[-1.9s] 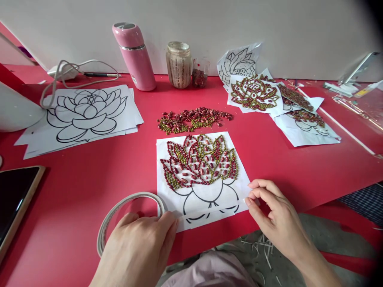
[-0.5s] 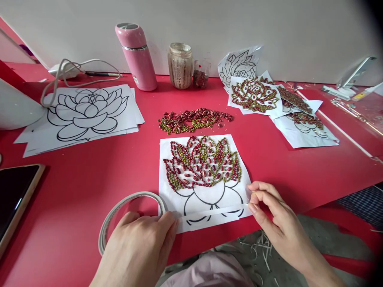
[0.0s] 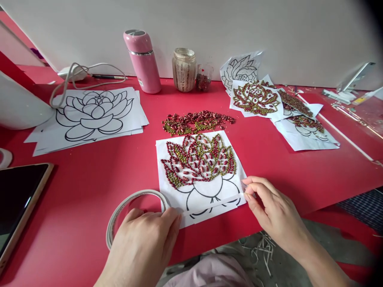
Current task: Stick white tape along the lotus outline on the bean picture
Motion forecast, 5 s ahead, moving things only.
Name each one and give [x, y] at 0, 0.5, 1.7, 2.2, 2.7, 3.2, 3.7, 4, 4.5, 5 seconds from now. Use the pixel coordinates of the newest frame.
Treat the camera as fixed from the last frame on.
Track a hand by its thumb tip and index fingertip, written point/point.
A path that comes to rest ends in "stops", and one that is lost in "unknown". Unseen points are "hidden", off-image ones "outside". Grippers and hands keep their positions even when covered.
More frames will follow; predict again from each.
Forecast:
white tape roll: [138, 221] [137, 222] [139, 223] [141, 221] [140, 222] [124, 239] [129, 232] [132, 227] [134, 222] [136, 220]
left hand: [178, 218]/[169, 235] [176, 218]/[168, 233] [179, 218]/[171, 232] [180, 217]/[171, 234] [179, 219]/[170, 236] [174, 232]/[166, 238] [173, 225]/[162, 246] [175, 222]/[164, 240] [177, 219]/[166, 239] [177, 217]/[171, 230]
right hand: [250, 194]/[250, 199] [254, 196]/[255, 204] [253, 198]/[254, 201] [258, 210]/[260, 216] [260, 214]/[261, 219] [256, 204]/[255, 208] [251, 200]/[251, 205] [251, 199]/[252, 206] [250, 196]/[252, 202] [249, 195]/[251, 201]

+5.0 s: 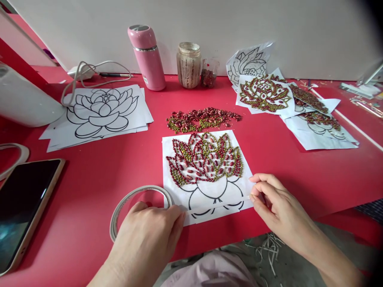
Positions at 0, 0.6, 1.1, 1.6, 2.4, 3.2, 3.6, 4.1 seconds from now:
left hand: [181, 215]/[175, 227] [178, 216]/[168, 232] [176, 217]/[168, 230] [177, 216]/[167, 233] [181, 210]/[167, 230] [181, 211]/[169, 226] stops
right hand: [256, 195]/[257, 202] [256, 197]/[256, 204] [254, 197]/[255, 204] [252, 198]/[255, 204] [250, 198]/[253, 203] [239, 217]/[230, 200] [232, 231]/[226, 202] [204, 218]/[203, 224]

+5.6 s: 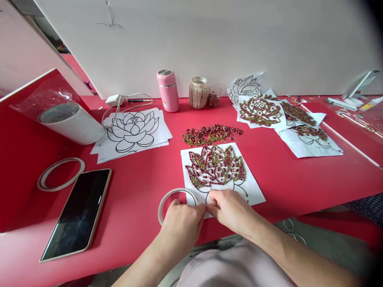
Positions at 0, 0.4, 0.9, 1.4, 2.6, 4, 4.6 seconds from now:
white tape roll: [178, 208] [179, 209] [178, 211] [178, 210] [166, 215] [167, 219] [167, 219]
left hand: [199, 211]/[198, 219] [200, 214]/[199, 220] [198, 214]/[197, 221] [199, 215]/[197, 225] [194, 210]/[188, 215] [192, 214]/[193, 209] [191, 214]/[193, 210]
right hand: [210, 205]/[214, 209] [207, 206]/[215, 210] [209, 208]/[215, 211] [207, 208]/[215, 210] [259, 179]/[252, 181] [267, 209]/[257, 196] [223, 220]/[207, 217]

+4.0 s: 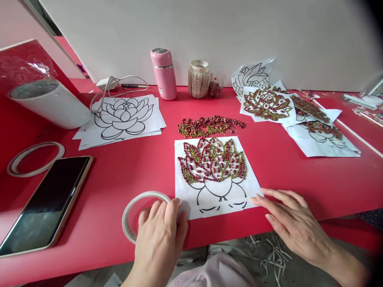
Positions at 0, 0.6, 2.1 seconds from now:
partly finished lotus bean picture: [214, 175] [214, 175] [207, 172]
right hand: [268, 213]/[256, 198] [214, 224]/[195, 218] [227, 221]/[211, 209]

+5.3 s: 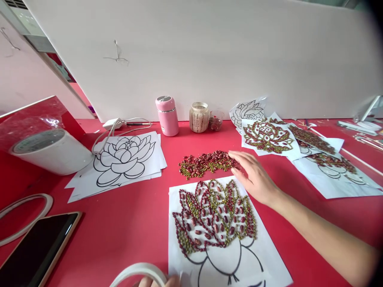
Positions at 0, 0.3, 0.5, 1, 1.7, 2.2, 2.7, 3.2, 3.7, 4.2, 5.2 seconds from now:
right hand: [233, 170]/[228, 156] [269, 237]/[258, 211] [271, 239]/[261, 213] [279, 271]/[273, 244] outside outside [241, 272]/[241, 265] [265, 275]/[261, 265] outside outside outside

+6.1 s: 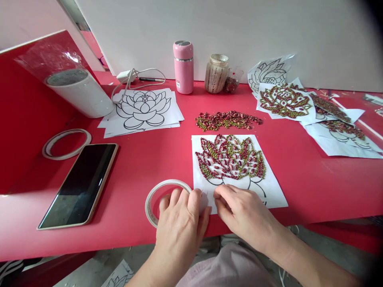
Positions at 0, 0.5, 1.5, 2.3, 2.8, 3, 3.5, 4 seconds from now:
white tape roll: [169, 205] [169, 204] [170, 205] [170, 205] [168, 204] [169, 204] [173, 201] [190, 205]
left hand: [203, 206]/[200, 200] [202, 206]/[199, 199] [203, 205]/[200, 202] [203, 206]/[200, 201] [202, 206]/[200, 198] [200, 207]/[200, 197] [203, 207]/[204, 202] [202, 224]/[218, 224]
right hand: [223, 197]/[218, 203] [220, 201]/[217, 208] [220, 201]/[217, 208] [224, 199]/[221, 206] [220, 203]/[216, 200] [230, 211]/[223, 210] [233, 208]/[224, 208] [232, 209]/[224, 208]

